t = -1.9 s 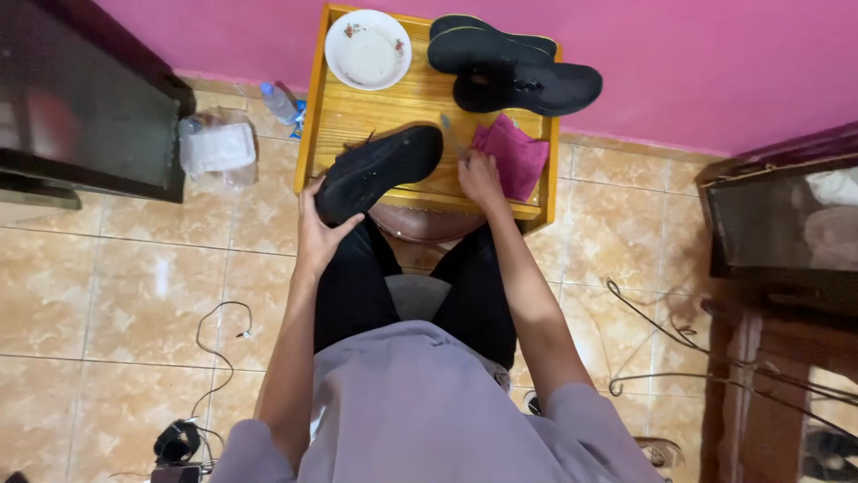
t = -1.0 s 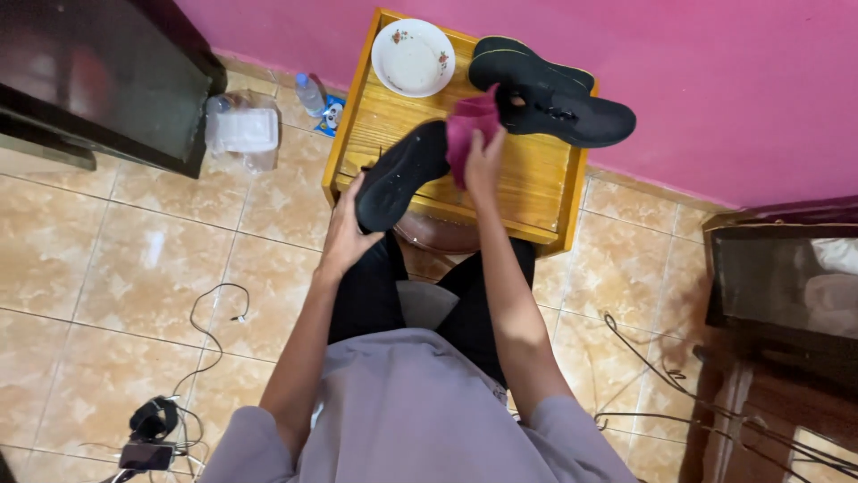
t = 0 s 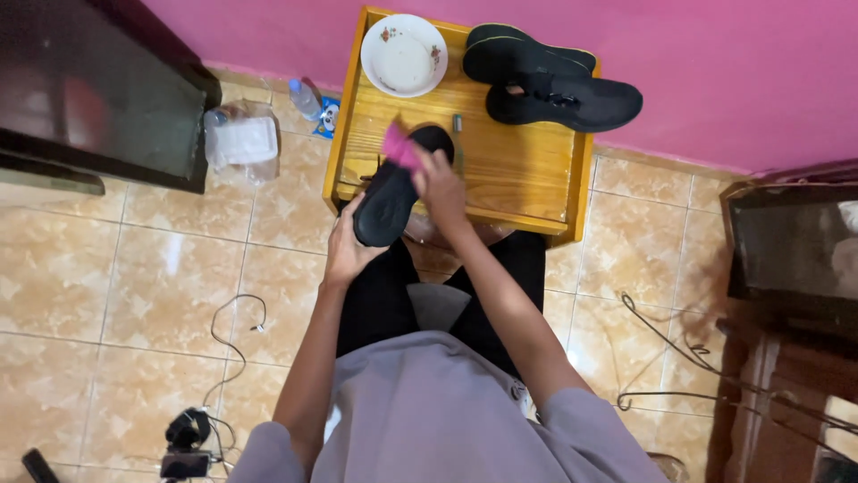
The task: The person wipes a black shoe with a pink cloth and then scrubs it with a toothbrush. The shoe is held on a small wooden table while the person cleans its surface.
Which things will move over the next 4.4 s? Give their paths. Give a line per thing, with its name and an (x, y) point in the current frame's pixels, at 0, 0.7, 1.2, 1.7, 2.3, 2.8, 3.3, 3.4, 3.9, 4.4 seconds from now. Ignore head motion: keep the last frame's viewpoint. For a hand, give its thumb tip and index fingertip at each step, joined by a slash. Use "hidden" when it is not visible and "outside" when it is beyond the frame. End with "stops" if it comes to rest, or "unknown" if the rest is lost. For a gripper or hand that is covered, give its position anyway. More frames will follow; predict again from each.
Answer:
black shoe: (395, 188) (421, 202) (424, 212) (429, 205) (435, 204) (429, 207) (431, 204) (437, 203) (427, 208) (446, 189)
pink cloth: (401, 149) (518, 161) (443, 188) (452, 199) (468, 184) (460, 167) (458, 170) (487, 155) (439, 182) (427, 195)
left hand: (390, 244)/(362, 188) (406, 250)/(369, 189) (416, 247)/(388, 194) (411, 247)/(390, 194) stops
right hand: (415, 172)/(415, 149) (517, 162)/(528, 148) (456, 195)/(459, 189) (465, 221)/(453, 194) (484, 207)/(470, 180) (466, 198)/(455, 172) (469, 189)/(458, 171) (495, 165)/(487, 141) (447, 209)/(431, 186) (442, 226)/(420, 203)

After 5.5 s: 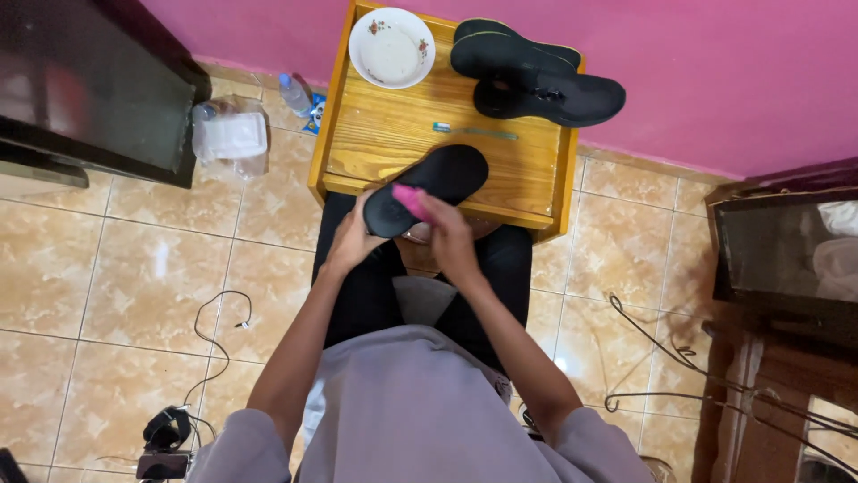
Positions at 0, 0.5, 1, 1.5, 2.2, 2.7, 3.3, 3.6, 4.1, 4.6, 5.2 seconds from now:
pink cloth: (410, 201) (405, 180) (393, 195) (421, 168) (391, 198) (383, 203) (492, 165) (449, 160) (451, 168) (512, 133) (466, 150)
left hand: (395, 234)/(377, 187) (419, 224)/(384, 176) (417, 234)/(377, 187) (426, 233)/(392, 183) (413, 236)/(388, 193) (420, 236)/(393, 186) (425, 233)/(391, 183) (416, 233)/(383, 186) (420, 231)/(387, 184) stops
right hand: (436, 223)/(416, 197) (400, 225)/(398, 186) (396, 213)/(386, 187) (428, 181)/(410, 162) (402, 231)/(380, 212) (393, 228)/(387, 209) (506, 179)/(498, 162) (454, 180)/(459, 162) (456, 191)/(449, 174) (515, 153)/(520, 141) (481, 165)/(476, 149)

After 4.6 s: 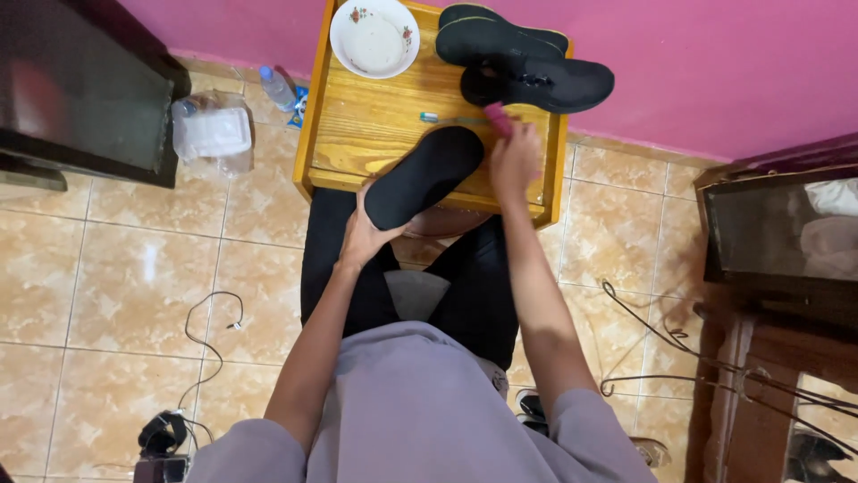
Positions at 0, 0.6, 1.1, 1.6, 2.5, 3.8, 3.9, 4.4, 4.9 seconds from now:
pink cloth: (500, 121) (454, 140) (467, 141) (468, 144) (432, 158) (475, 132) (438, 146) (455, 133) (457, 141)
right hand: (503, 142)/(508, 129) (469, 155)/(464, 138) (467, 160)/(481, 143) (479, 167)/(482, 146) (456, 178)/(447, 160) (479, 159)/(485, 146) (444, 178)/(445, 161) (457, 161)/(459, 147) (464, 165)/(465, 155)

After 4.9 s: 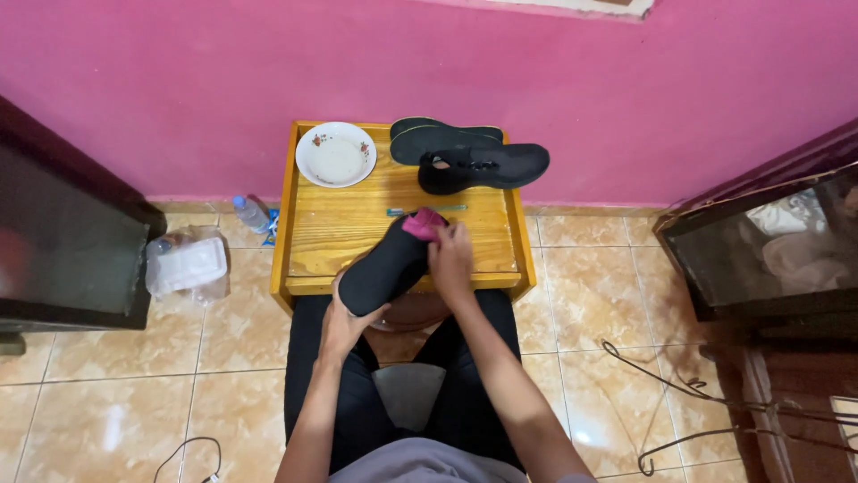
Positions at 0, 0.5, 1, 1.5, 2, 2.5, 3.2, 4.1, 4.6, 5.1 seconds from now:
pink cloth: (424, 225) (437, 218) (403, 240) (353, 302) (425, 253) (432, 232) (408, 240) (435, 214) (405, 260) (421, 247)
left hand: (393, 304)/(349, 266) (394, 309)/(351, 269) (393, 306)/(348, 266) (374, 308)/(353, 285) (387, 309)/(347, 270) (391, 309)/(350, 268) (391, 307)/(347, 268) (395, 309)/(353, 265) (389, 311)/(347, 273) (383, 294)/(337, 273)
right hand: (434, 246)/(433, 237) (450, 229)/(450, 220) (417, 242)/(423, 244) (371, 314)/(356, 305) (444, 270)/(429, 253) (451, 247)/(436, 229) (421, 263)/(416, 246) (446, 229)/(444, 220) (424, 279)/(416, 245) (438, 256)/(421, 235)

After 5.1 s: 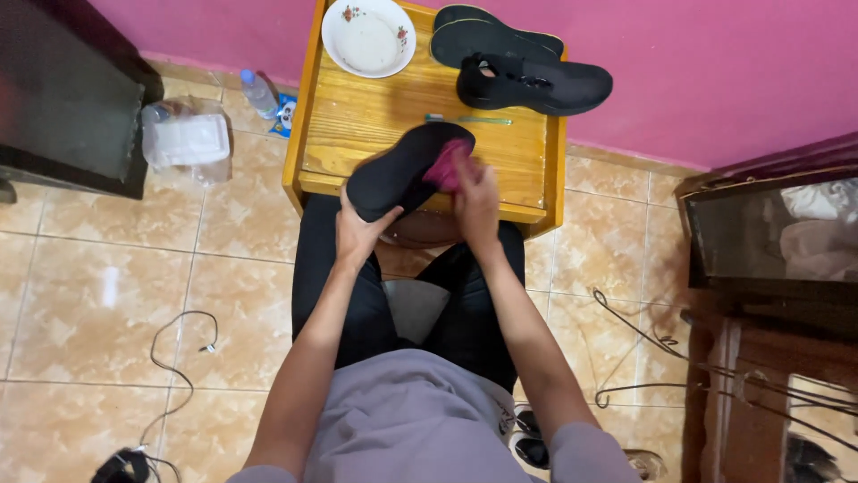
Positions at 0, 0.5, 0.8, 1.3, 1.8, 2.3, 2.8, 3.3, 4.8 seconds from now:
pink cloth: (448, 165) (384, 231) (464, 171) (446, 205) (496, 195) (403, 208) (408, 208) (408, 192) (409, 160)
left hand: (402, 209)/(354, 178) (377, 198)/(341, 183) (400, 216)/(350, 184) (407, 228)/(366, 170) (407, 243)/(378, 179) (394, 245)/(393, 200) (382, 232)/(399, 210) (391, 231)/(387, 198) (391, 239)/(384, 191)
right hand: (464, 178)/(451, 151) (384, 239)/(385, 218) (443, 185)/(461, 177) (444, 201)/(448, 189) (497, 201)/(501, 180) (423, 220)/(401, 198) (425, 221)/(405, 207) (421, 202)/(406, 190) (425, 178)/(421, 173)

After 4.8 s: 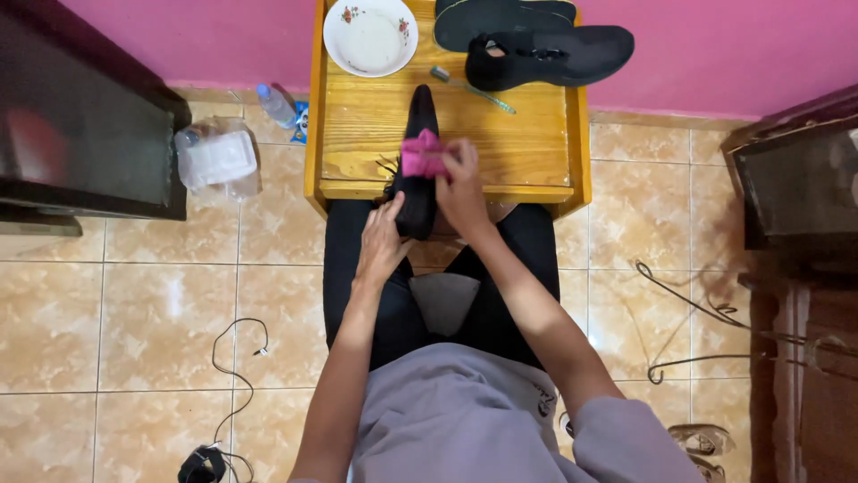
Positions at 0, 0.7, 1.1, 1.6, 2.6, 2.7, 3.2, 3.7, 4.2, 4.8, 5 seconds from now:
black shoe: (418, 168) (423, 159) (423, 166) (426, 156) (392, 180) (413, 181) (427, 165) (427, 168) (421, 176) (430, 168) (427, 171)
pink cloth: (422, 156) (425, 167) (428, 255) (430, 197) (485, 98) (471, 101) (395, 191) (386, 208) (423, 167) (386, 197) (408, 202)
left hand: (414, 236)/(401, 190) (418, 238)/(407, 195) (414, 231)/(415, 193) (418, 227)/(417, 192) (393, 243)/(348, 187) (403, 240)/(367, 189) (419, 231)/(376, 181) (417, 227)/(375, 178) (423, 231)/(378, 177) (418, 232)/(375, 188) (421, 232)/(375, 180)
right hand: (441, 171)/(436, 167) (446, 186)/(427, 156) (441, 267)/(422, 249) (445, 216)/(432, 185) (482, 126)/(489, 97) (474, 120)/(476, 96) (415, 212)/(399, 187) (397, 235)/(380, 205) (434, 189)/(424, 163) (395, 214)/(393, 187) (422, 221)/(405, 195)

